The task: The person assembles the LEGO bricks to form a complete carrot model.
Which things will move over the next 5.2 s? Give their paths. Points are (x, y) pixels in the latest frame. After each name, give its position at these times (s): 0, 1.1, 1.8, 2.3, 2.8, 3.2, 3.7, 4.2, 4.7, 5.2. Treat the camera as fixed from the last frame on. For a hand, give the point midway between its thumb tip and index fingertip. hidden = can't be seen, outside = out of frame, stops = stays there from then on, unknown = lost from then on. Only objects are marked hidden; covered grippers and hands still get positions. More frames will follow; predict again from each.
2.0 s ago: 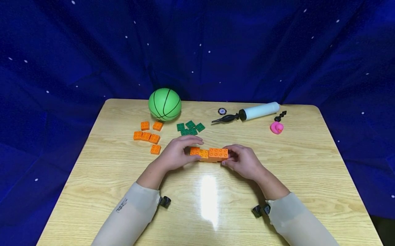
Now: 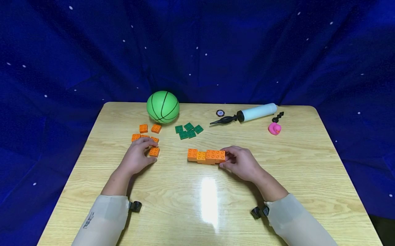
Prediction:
orange square LEGO brick: (154, 152) (157, 149) (166, 148) (177, 147) (191, 148) (199, 150) (202, 153) stops
left hand: (161, 150) (162, 147) (173, 147) (183, 147) (196, 148) (203, 150) (207, 152) stops

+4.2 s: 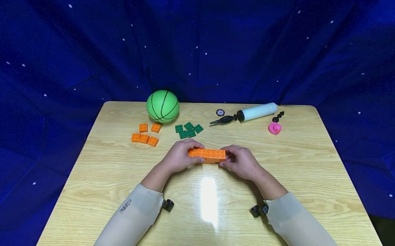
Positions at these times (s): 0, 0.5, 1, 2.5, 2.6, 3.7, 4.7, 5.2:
orange square LEGO brick: (136, 137) (136, 137) (136, 137) (136, 137) (136, 137) (132, 136) (176, 140) (191, 144)
left hand: (206, 152) (207, 154) (206, 154) (158, 136) (152, 136) (140, 134) (182, 140) (197, 144)

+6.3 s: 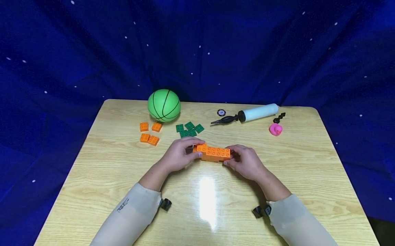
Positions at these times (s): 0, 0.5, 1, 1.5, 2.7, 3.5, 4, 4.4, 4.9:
orange square LEGO brick: (153, 140) (153, 140) (153, 140) (153, 140) (153, 140) (153, 140) (154, 140) (156, 141) (161, 141)
left hand: (206, 147) (206, 148) (207, 148) (206, 149) (179, 141) (163, 138) (161, 138) (164, 140) (169, 140)

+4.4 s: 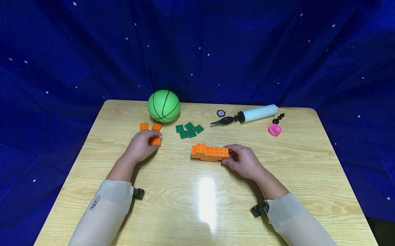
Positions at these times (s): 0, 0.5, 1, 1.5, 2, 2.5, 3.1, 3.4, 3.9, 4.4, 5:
orange square LEGO brick: (156, 141) (161, 141) (168, 138) (178, 138) (189, 141) (199, 144) (208, 147) stops
left hand: (164, 140) (169, 140) (175, 138) (183, 138) (195, 140) (203, 144) (213, 148) stops

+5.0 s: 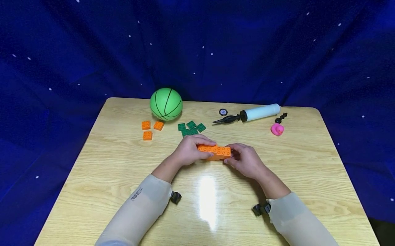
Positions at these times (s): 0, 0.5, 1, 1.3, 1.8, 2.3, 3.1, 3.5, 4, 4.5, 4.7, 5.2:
orange square LEGO brick: (147, 135) (147, 135) (147, 135) (147, 135) (147, 135) (147, 135) (147, 135) (149, 135) (158, 136) (170, 135) (176, 135) (189, 138)
left hand: (216, 148) (215, 148) (207, 147) (199, 146) (180, 139) (164, 133) (154, 135) (156, 133) (165, 135) (177, 136) (181, 135) (194, 138)

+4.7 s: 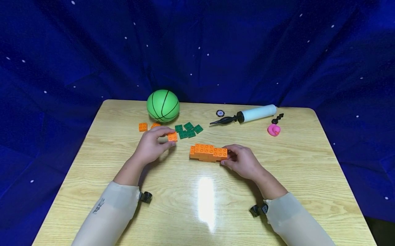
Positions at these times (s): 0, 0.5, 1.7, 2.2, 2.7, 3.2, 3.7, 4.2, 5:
orange square LEGO brick: (173, 137) (186, 139) (211, 145) (218, 147) stops
left hand: (178, 137) (191, 139) (216, 146) (221, 148) (221, 150) (221, 151) (221, 152) (220, 151) (203, 140)

